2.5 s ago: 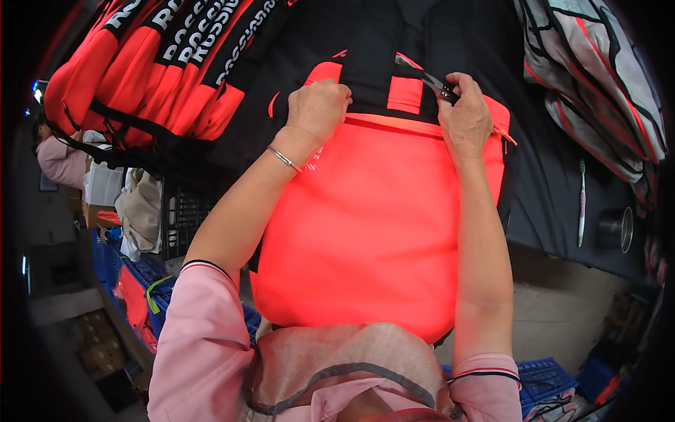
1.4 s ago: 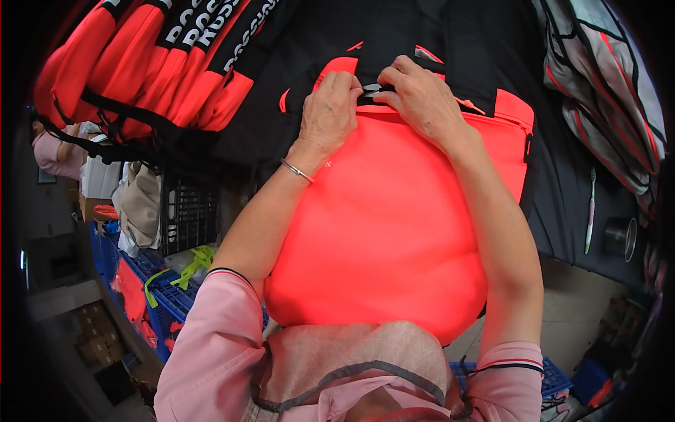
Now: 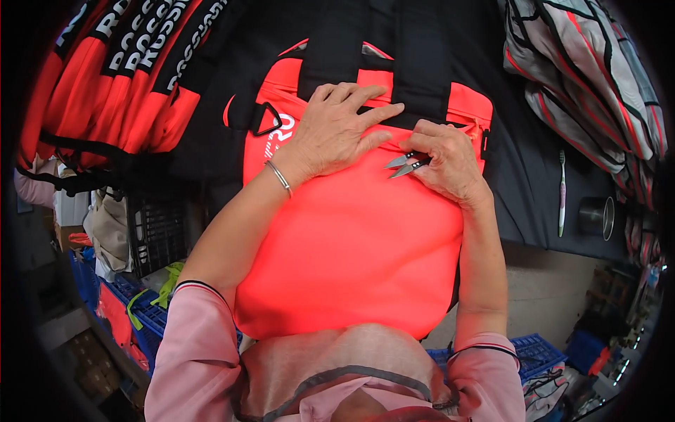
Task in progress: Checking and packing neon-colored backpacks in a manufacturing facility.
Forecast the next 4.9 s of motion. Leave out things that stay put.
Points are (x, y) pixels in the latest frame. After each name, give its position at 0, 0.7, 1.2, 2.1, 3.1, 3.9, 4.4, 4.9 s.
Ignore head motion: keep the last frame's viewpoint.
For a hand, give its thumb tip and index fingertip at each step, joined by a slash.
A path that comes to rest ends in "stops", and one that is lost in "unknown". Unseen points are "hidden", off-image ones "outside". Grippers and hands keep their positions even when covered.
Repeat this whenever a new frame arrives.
neon red and black HERO backpack: (359, 206) (335, 208) (333, 216) (335, 219) (337, 223) (331, 220) (322, 231) (324, 226)
black thread snips: (411, 162) (423, 150) (441, 137) (439, 129) (450, 119) (259, 206) (263, 208) (264, 209)
left hand: (384, 127)/(395, 104) (257, 126)/(230, 95) (247, 174)/(226, 150) (242, 196)/(228, 171) (267, 263)/(230, 229) (222, 177)/(226, 151) (218, 175)/(217, 153) (227, 229)/(225, 217)
right hand: (410, 161)/(411, 149) (407, 150)/(420, 140) (416, 133)/(431, 131) (415, 125)/(433, 124) (427, 114)/(440, 115) (267, 195)/(240, 187) (270, 196)/(237, 190) (273, 194)/(240, 188)

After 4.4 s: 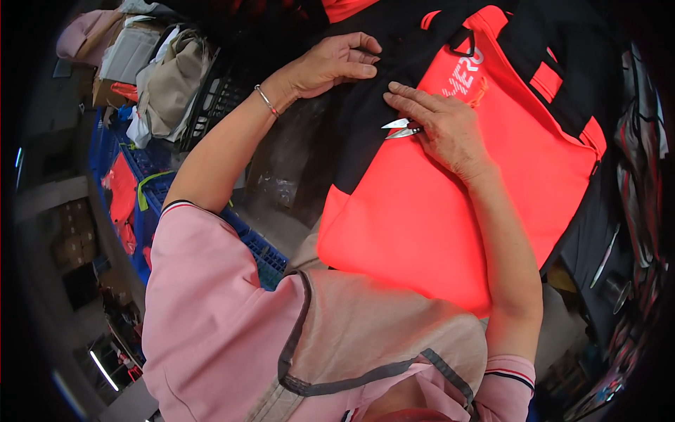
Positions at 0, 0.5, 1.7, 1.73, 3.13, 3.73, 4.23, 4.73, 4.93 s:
black thread snips: (405, 128) (403, 129) (408, 126) (410, 126) (408, 159) (386, 191) (390, 190) (394, 148) (376, 140)
left hand: (373, 72)/(378, 53) (351, 129)/(345, 117) (351, 136)/(360, 120) (358, 149)/(360, 128) (363, 112)/(359, 90) (316, 142)/(330, 170) (326, 126)/(337, 155) (347, 103)/(349, 88) (345, 94)/(351, 83)
right hand: (415, 121)/(390, 97) (417, 121)/(391, 96) (416, 119)/(392, 96) (418, 119)/(394, 96) (414, 154)/(390, 123) (395, 182)/(380, 166) (400, 181)/(383, 163) (414, 145)/(384, 111) (388, 129)/(358, 107)

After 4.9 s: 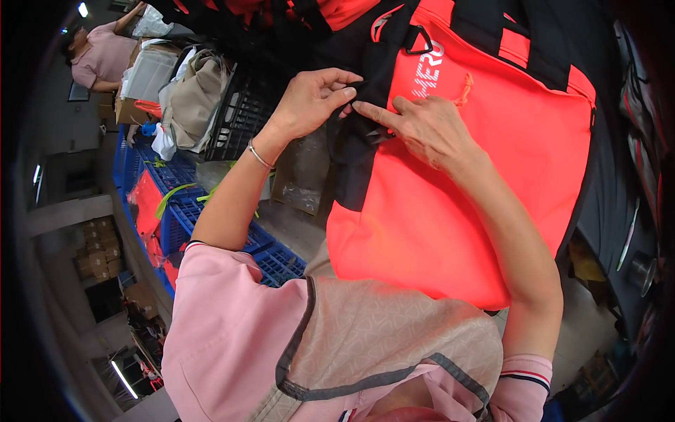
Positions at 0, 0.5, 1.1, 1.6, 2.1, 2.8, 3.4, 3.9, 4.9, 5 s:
neon red and black HERO backpack: (459, 169) (455, 171) (452, 163) (461, 169) (488, 163) (487, 149) (492, 161) (495, 148) (518, 170) (516, 172)
black thread snips: (385, 134) hidden hidden (393, 118) (430, 107) (524, 143) (590, 56) (603, 94) (566, 182) (569, 182)
left hand: (352, 94)/(357, 84) (336, 92)/(344, 81) (345, 84)/(351, 77) (351, 89)/(354, 86) (395, 55)/(399, 58) (488, 60)/(517, 41) (536, 125)/(547, 105) outside (523, 222)/(533, 202) (516, 220)/(524, 204)
right hand: (395, 123)/(365, 105) (380, 121)/(374, 114) (387, 108)/(385, 104) (403, 106)/(393, 103) (448, 98)/(425, 85) (530, 148)/(536, 122) (586, 56)/(588, 60) (591, 74)/(591, 68) (554, 175)/(541, 175) (559, 189)/(549, 184)

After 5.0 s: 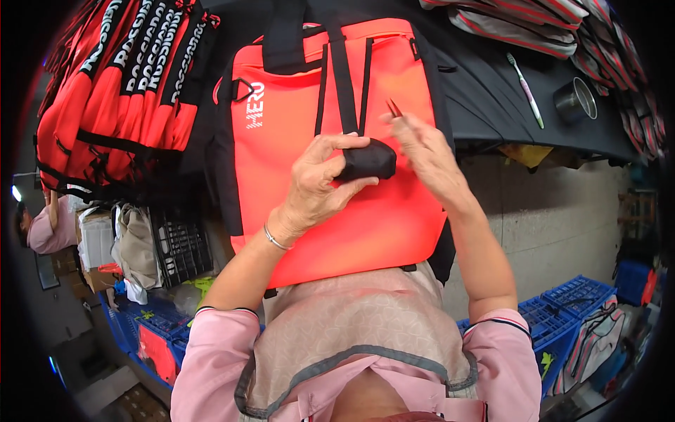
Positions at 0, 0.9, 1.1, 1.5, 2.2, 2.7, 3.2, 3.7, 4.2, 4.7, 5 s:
neon red and black HERO backpack: (335, 153) (332, 154) (332, 153) (329, 160) (342, 150) (331, 137) (324, 146) (323, 148) (324, 155) (328, 153) (329, 156)
black thread snips: (398, 114) (402, 186) (407, 183) (400, 199) (385, 234) (376, 185) (415, 191) (404, 187) (398, 163) (410, 216) (400, 217)
left hand: (372, 185)/(361, 169) (362, 191)/(368, 177) (365, 190)/(370, 175) (361, 210)/(365, 196) (343, 207)/(339, 204) (337, 190)/(341, 184) (348, 187)/(357, 187) (353, 202)/(359, 195) (348, 212)/(345, 211) (346, 211)/(341, 222) (346, 210)/(343, 221)
right hand: (389, 128)/(386, 132) (393, 191)/(404, 178) (398, 191)/(409, 179) (395, 203)/(403, 193) (375, 249)/(382, 230) (358, 189)/(370, 182) (403, 194)/(409, 177) (384, 189)/(400, 162) (373, 166)/(379, 162) (405, 224)/(416, 205) (399, 228)/(405, 208)

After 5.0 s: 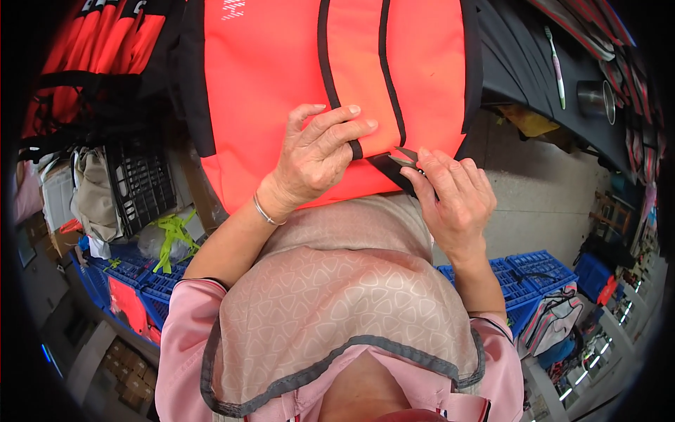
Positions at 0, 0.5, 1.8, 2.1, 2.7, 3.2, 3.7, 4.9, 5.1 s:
neon red and black HERO backpack: (333, 74) (332, 74) (331, 70) (331, 71) (331, 68) (335, 70) (333, 71) (332, 56) (341, 54)
black thread snips: (413, 161) (409, 157) (427, 143) (412, 148) (409, 136) (420, 145) (484, 171) (455, 88) outside
left hand: (346, 143)/(341, 156) (348, 144)/(340, 156) (367, 155)/(370, 135) (367, 155)/(370, 135) (372, 154)/(371, 132) (380, 147)/(381, 125) (382, 139)/(378, 119) (369, 99)/(375, 47) (398, 116)/(406, 73)
right hand: (408, 173)/(424, 152) (406, 169)/(421, 148) (416, 153)/(432, 136) (404, 158)/(423, 146) (405, 144)/(422, 132) (410, 141)/(422, 114) (459, 164)/(466, 164) (437, 101)/(425, 88) outside

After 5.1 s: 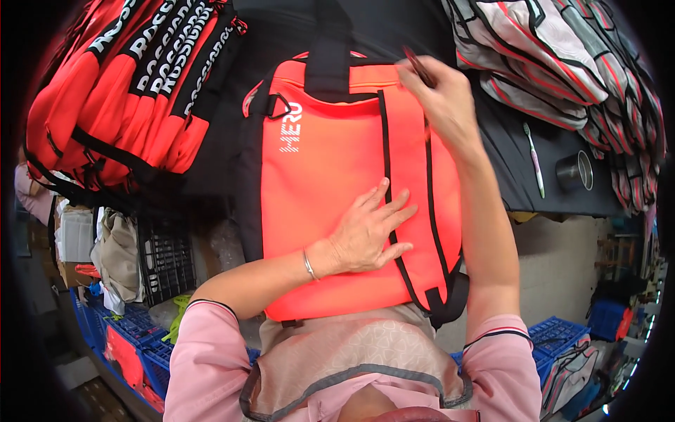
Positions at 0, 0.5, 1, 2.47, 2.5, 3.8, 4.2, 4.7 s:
neon red and black HERO backpack: (359, 188) (351, 193) (356, 194) (360, 187) (361, 187) (342, 187) (341, 197) (342, 198)
black thread snips: (420, 70) (388, 88) (355, 42) (349, 45) (349, 45) (376, 33) (352, 72) (411, 168)
left hand: (403, 240)/(409, 203) (324, 134)/(325, 119) (342, 125)/(340, 107) (340, 98)/(339, 93) (343, 99)/(342, 94) (213, 159)/(225, 170) (232, 18)/(243, 27) (379, 213)/(379, 199)
right hand: (403, 83)/(406, 84) (382, 97)/(391, 94) (341, 54)/(356, 47) (340, 55)/(349, 46) (340, 55)/(349, 46) (357, 34)/(360, 33) (332, 74)/(336, 72) (380, 164)/(386, 155)

